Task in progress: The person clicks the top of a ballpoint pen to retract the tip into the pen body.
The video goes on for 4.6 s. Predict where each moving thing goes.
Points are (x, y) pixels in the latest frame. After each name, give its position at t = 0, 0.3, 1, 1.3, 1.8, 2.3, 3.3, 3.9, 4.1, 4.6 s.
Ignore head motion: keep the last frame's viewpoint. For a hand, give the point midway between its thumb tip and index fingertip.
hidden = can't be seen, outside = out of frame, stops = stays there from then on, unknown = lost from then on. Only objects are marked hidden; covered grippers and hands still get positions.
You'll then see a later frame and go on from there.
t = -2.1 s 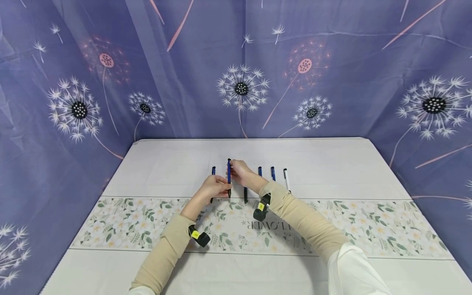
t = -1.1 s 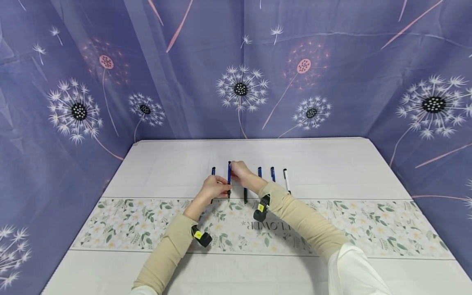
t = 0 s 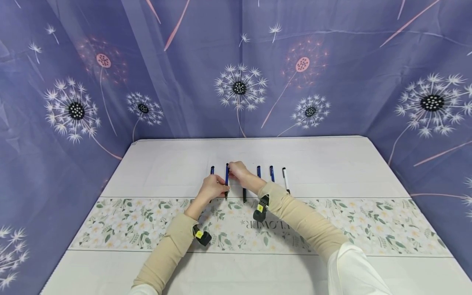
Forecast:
left hand: (230, 186) (230, 187) (229, 187) (227, 181) (228, 176) (232, 177) (242, 186) (247, 190) (248, 193) (246, 195)
right hand: (232, 168) (232, 168) (233, 169) (231, 162) (232, 158) (239, 157) (247, 161) (248, 162) (248, 162) (251, 166)

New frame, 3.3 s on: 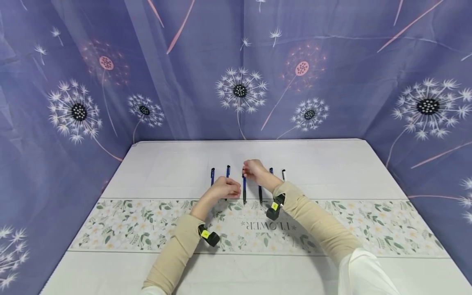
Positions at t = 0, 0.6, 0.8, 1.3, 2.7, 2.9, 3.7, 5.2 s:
left hand: (243, 187) (247, 191) (248, 194) (246, 196) (248, 189) (249, 187) stops

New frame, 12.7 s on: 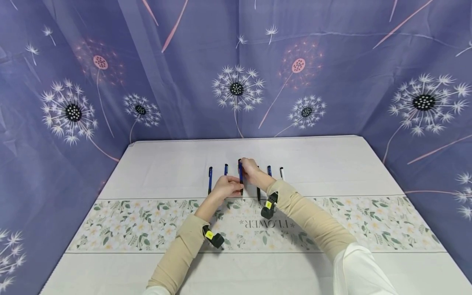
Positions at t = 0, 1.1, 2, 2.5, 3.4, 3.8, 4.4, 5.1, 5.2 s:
left hand: (244, 183) (245, 186) (244, 188) (242, 186) (252, 183) (254, 185) (259, 186) (261, 192) (262, 192)
right hand: (243, 163) (246, 165) (242, 161) (247, 159) (256, 160) stops

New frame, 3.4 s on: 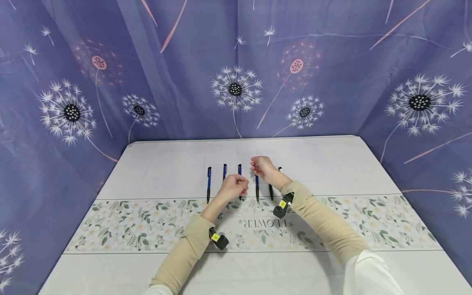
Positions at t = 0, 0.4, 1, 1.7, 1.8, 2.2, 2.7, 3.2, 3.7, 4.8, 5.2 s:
left hand: (251, 183) (253, 185) (258, 186) (260, 192) (261, 191) (259, 192) (260, 192) (259, 189) (260, 187) stops

